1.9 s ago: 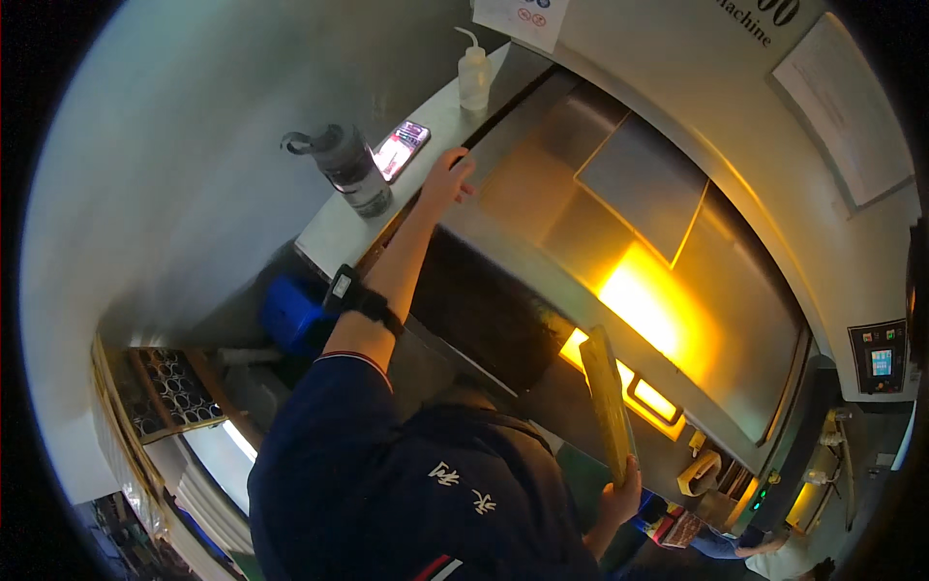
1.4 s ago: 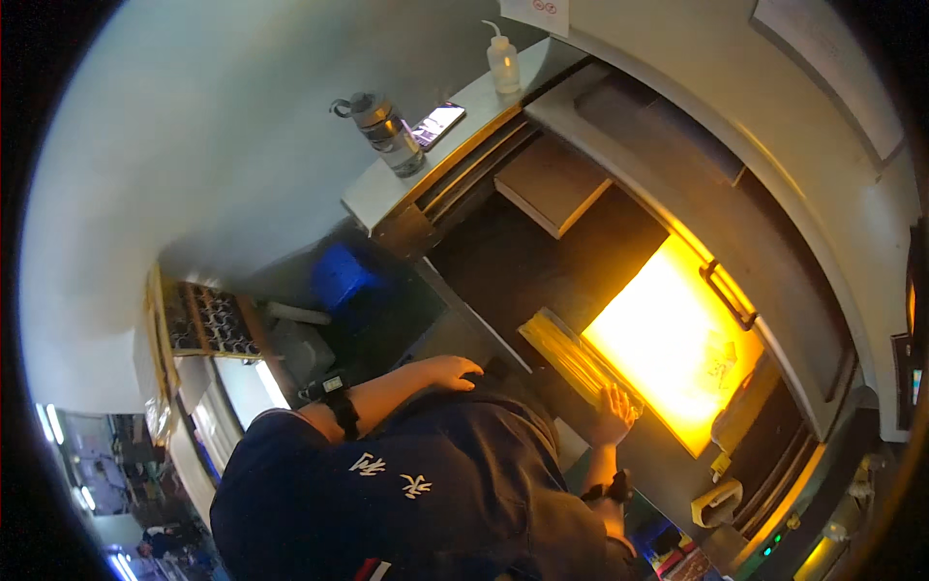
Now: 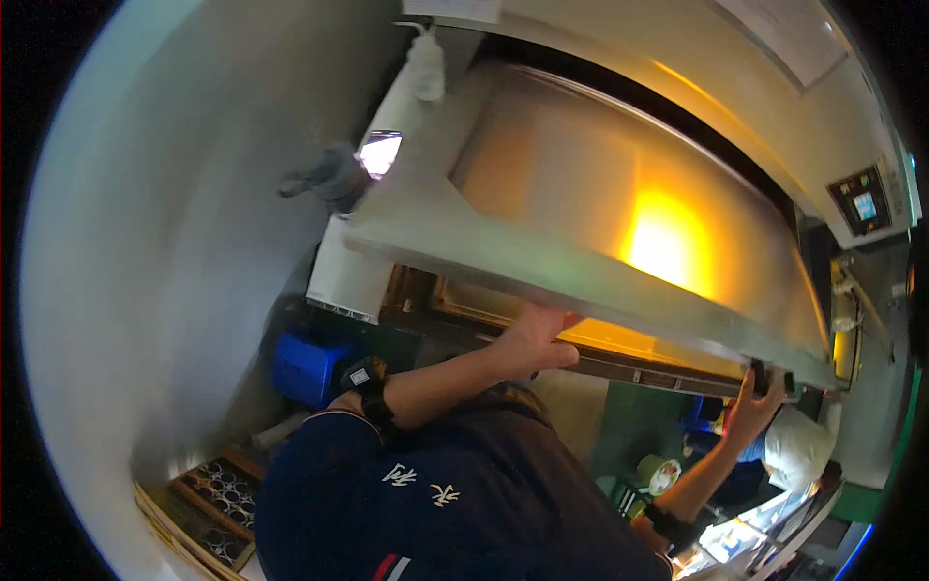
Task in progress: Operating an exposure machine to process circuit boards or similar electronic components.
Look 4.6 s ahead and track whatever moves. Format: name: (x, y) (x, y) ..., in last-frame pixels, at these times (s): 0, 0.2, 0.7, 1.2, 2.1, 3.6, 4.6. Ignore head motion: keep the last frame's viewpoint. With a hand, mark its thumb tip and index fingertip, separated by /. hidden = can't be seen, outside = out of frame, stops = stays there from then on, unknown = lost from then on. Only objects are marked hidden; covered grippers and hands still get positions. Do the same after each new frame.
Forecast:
gray circuit board with yellow edges: hidden hidden (574, 270) (602, 276) outside hidden hidden
metal exposure frame with clear lid: (610, 225) (743, 221) (707, 211) (770, 208) (611, 81) stops
left hand: (574, 359)/(583, 280) (563, 307)/(581, 210) (520, 105)/(540, 65) (555, 164)/(597, 133) (488, 436)/(508, 438) (443, 382)/(433, 376) (480, 403)/(474, 399)
right hand: (745, 375)/(765, 369) (623, 339)/(655, 320) (634, 288)/(653, 284) (609, 351)/(606, 352) (432, 571)/(435, 561) (551, 431)/(546, 422) (612, 442)/(606, 436)

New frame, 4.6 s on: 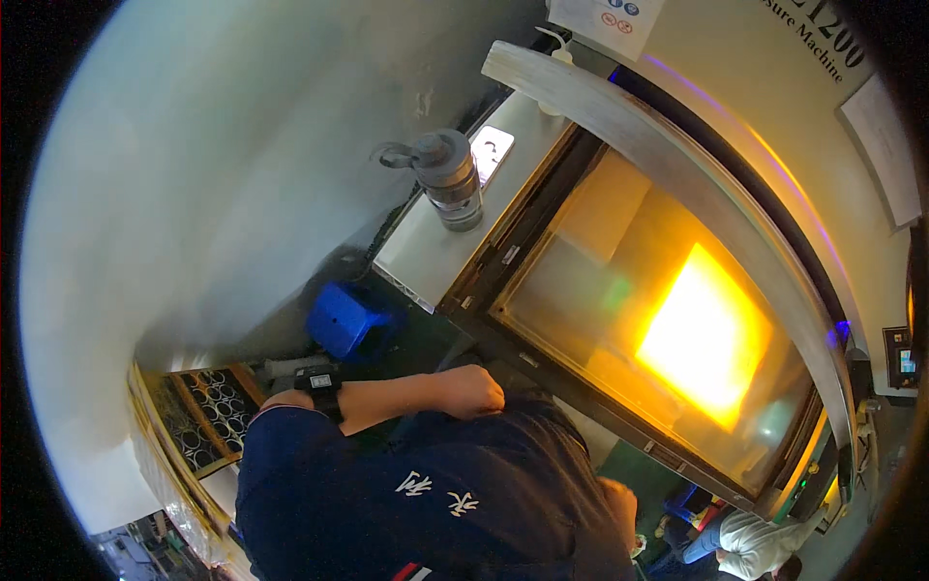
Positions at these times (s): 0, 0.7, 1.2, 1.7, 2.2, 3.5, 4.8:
left hand: (493, 413)/(488, 407) (460, 394)/(462, 389) (462, 359)/(459, 354) (454, 342)/(441, 348) (422, 245)/(406, 215) (464, 262)/(460, 239) (440, 258)/(427, 225)
right hand: (594, 495)/(591, 488) (575, 429)/(574, 416) (584, 472)/(587, 465) (565, 496)/(567, 508) (516, 279)/(525, 260) (545, 302)/(555, 278) (756, 481)/(771, 480)

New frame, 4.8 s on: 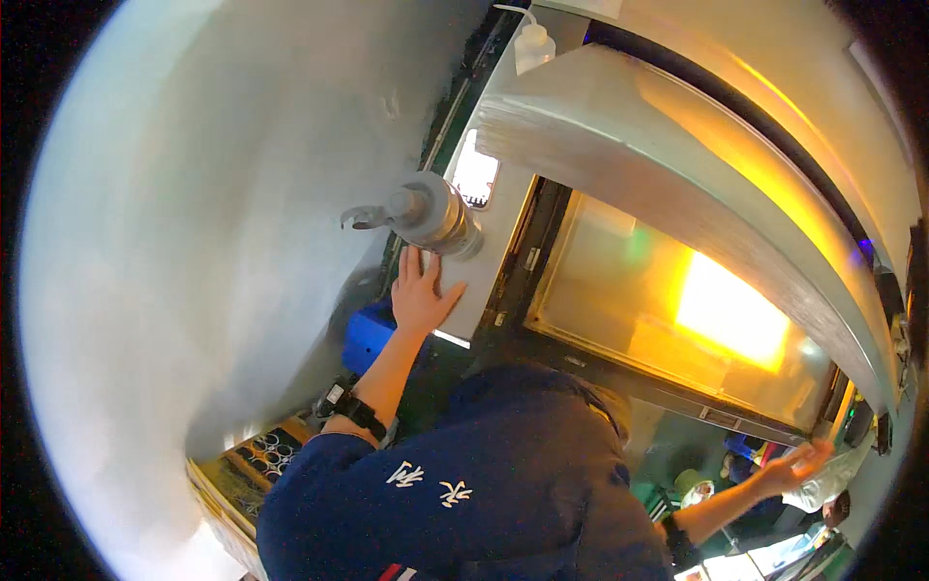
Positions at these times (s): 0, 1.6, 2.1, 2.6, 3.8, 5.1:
green circuit board: hidden outside outside outside hidden (702, 210)
metal exposure frame with clear lid: (711, 182) (711, 182) (711, 182) (760, 122) (736, 263) (681, 280)
left hand: (460, 284)/(436, 252) (562, 455)/(535, 440) outside outside (686, 347)/(688, 333) (696, 368)/(717, 342)

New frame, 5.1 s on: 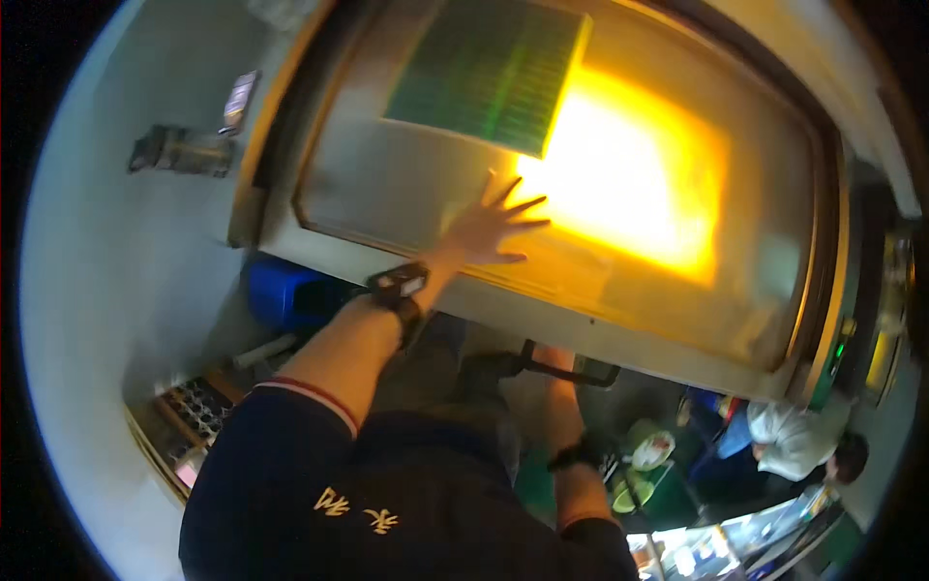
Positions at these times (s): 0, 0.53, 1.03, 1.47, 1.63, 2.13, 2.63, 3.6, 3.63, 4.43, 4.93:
yellow squeegee: hidden hidden (652, 485) (514, 305) (457, 255) (527, 1) (515, 23) (567, 265) (571, 270) (517, 284) (541, 26)
left hand: (528, 262)/(553, 223) (526, 255)/(554, 219) (529, 252)/(554, 214) (434, 313)/(472, 263) (377, 250)/(406, 217) outside (461, 9)/outside (474, 283)/(510, 253) (484, 283)/(522, 256) (438, 285)/(468, 255) (483, 23)/(510, 5)
right hand: (532, 350)/(535, 335) (562, 351)/(567, 340) (601, 524)/(614, 520) (591, 351)/(583, 323) (529, 293)/(517, 259) (596, 26)/(572, 3) (579, 52)/(565, 27) (811, 345)/(828, 354) (813, 349)/(831, 361) (581, 328)/(574, 300) (617, 55)/(594, 29)

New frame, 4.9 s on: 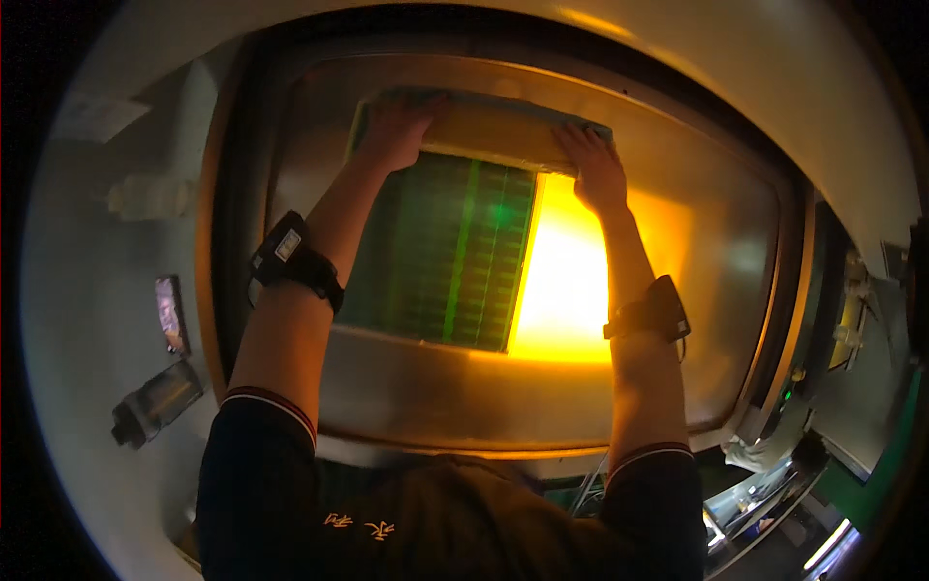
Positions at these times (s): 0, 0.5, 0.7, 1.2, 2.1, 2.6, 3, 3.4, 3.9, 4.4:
yellow squeegee: (491, 131) (501, 206) (470, 377) (450, 413) (422, 372) hidden hidden hidden hidden hidden
gray circuit board with yellow edges: hidden hidden hidden hidden (383, 350) (383, 350) (383, 350) (383, 350) (379, 293) (461, 313)
metal exposure frame with clear lid: hidden hidden hidden hidden (497, 205) (440, 319) (391, 486) (289, 486) (311, 47) (311, 47)
left hand: (416, 132)/(447, 99) (427, 222)/(451, 180) (407, 405)/(428, 371) (401, 427)/(421, 401) (398, 391)/(389, 356) (400, 450)/(406, 425) (391, 466)/(394, 443) (237, 432)/(234, 420) (211, 387)/(193, 374) (219, 393)/(202, 378)
right hand: (586, 162)/(559, 128) (598, 243)/(575, 212) (565, 409)/(537, 379) (555, 437)/(526, 412) (581, 403)/(610, 379) (545, 482)/(567, 477) (588, 569)/(614, 566) outside (517, 331)/(553, 310) (581, 360)/(605, 374)

